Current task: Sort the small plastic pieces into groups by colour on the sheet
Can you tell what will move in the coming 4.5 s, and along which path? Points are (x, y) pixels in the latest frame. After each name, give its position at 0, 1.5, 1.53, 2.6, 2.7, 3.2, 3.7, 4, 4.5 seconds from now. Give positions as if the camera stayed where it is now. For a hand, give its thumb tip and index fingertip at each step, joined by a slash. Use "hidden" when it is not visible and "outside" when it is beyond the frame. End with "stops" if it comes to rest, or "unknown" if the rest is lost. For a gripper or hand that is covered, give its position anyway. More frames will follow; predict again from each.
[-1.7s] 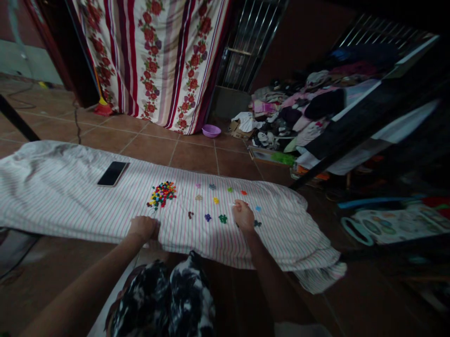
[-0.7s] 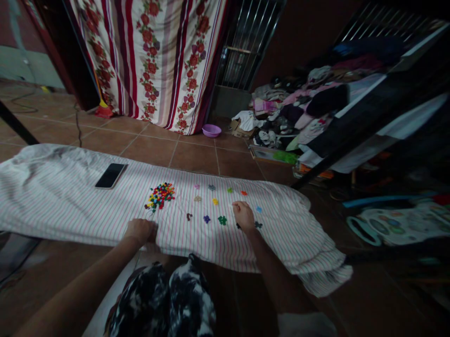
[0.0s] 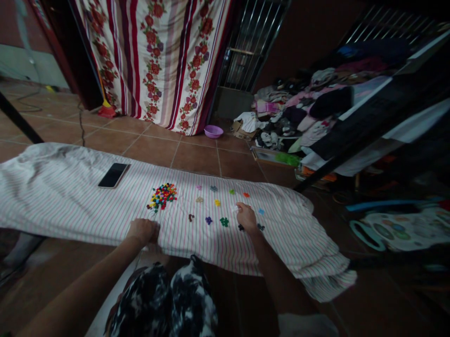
small white plastic piece: hidden hidden hidden (161, 203) (167, 203) (217, 201) (237, 205) stops
right hand: (242, 211)/(236, 205) (155, 206)/(151, 207) (156, 206)/(152, 206) (161, 203)/(157, 204) (168, 204)/(164, 203) (219, 204)/(215, 200) (240, 210)/(236, 204) stops

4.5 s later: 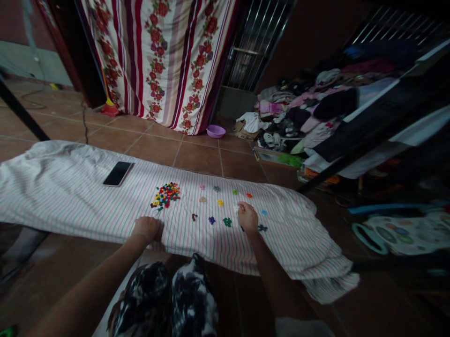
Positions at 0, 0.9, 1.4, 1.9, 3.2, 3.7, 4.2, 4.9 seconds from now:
small white plastic piece: hidden hidden hidden (160, 212) (170, 224) (237, 213) (241, 206) (240, 207)
left hand: (155, 229)/(155, 231) (156, 230)/(154, 230) (153, 225)/(155, 222) (152, 224)/(156, 220) (157, 232)/(155, 232) stops
right hand: (242, 208)/(237, 204) (159, 214)/(154, 212) (158, 215)/(155, 213) (161, 214)/(158, 215) (175, 226)/(171, 223) (241, 216)/(237, 211) (244, 210)/(239, 205) (244, 209)/(239, 205)

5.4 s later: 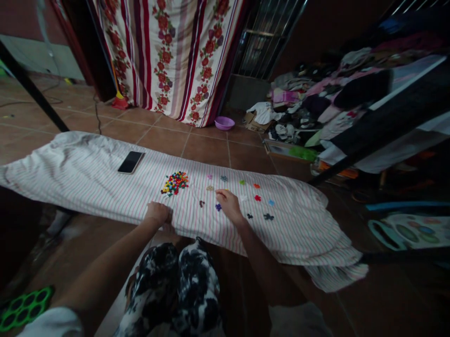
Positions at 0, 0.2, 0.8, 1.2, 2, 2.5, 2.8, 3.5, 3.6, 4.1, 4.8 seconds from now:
small green plastic piece: hidden hidden hidden (172, 195) (179, 210) (236, 213) stops
left hand: (165, 213)/(165, 216) (166, 213)/(165, 216) (167, 217)/(165, 214) (166, 214)/(165, 215) (166, 215)/(165, 217) (166, 216)/(165, 217) (165, 215)/(165, 217) (172, 220)/(166, 217) (172, 220)/(166, 217) (167, 216)/(165, 216) (167, 215)/(165, 216)
right hand: (219, 196)/(214, 193) (197, 200)/(191, 198) (174, 197)/(172, 193) (173, 197)/(173, 196) (183, 214)/(179, 211) (238, 218)/(234, 213) (242, 215)/(237, 208) (240, 217)/(238, 205) (240, 217)/(238, 205) (237, 216)/(232, 208) (217, 211)/(212, 205)

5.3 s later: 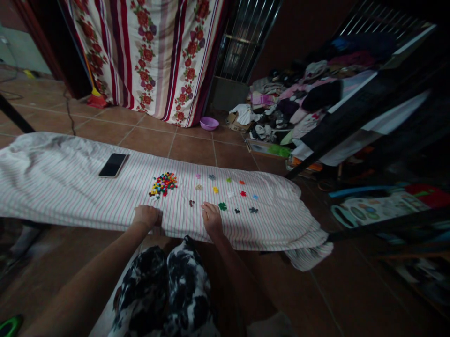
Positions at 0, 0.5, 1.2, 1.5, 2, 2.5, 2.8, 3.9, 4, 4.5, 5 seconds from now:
right hand: (205, 211)/(200, 207) (210, 213)/(206, 204) (208, 211)/(205, 205) (210, 211)/(207, 204) (199, 206)/(194, 203) (195, 206)/(190, 200) (195, 205)/(190, 201) (163, 201)/(158, 197) (161, 200)/(157, 197) (160, 199)/(158, 197) (162, 204)/(160, 203)

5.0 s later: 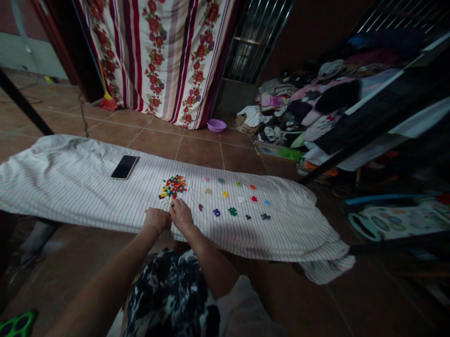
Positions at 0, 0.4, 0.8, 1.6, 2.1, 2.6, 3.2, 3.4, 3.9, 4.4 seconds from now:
small green plastic piece: (172, 204) (184, 215) (228, 216) (236, 211) stops
right hand: (172, 208)/(169, 206) (187, 218)/(182, 217) (230, 220)/(224, 215) (239, 215)/(235, 207) (235, 215)/(233, 208) (229, 213)/(224, 207) (185, 216)/(179, 212) (182, 209)/(176, 201) (180, 201)/(176, 196) (178, 201)/(176, 199)

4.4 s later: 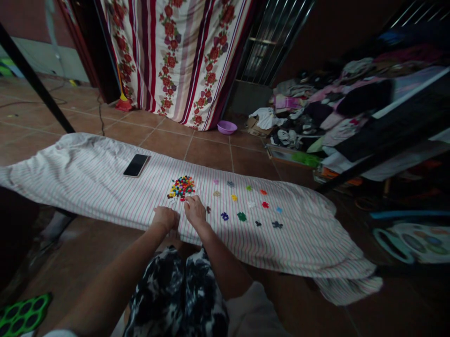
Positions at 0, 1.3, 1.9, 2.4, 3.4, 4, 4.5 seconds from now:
small red plastic piece: (186, 198) (233, 199) (270, 208) stops
right hand: (187, 202)/(185, 200) (233, 201)/(232, 199) (275, 213)/(271, 211) (271, 209)/(268, 208) (297, 224)/(290, 219) (284, 214)/(282, 208) (265, 202)/(260, 198)

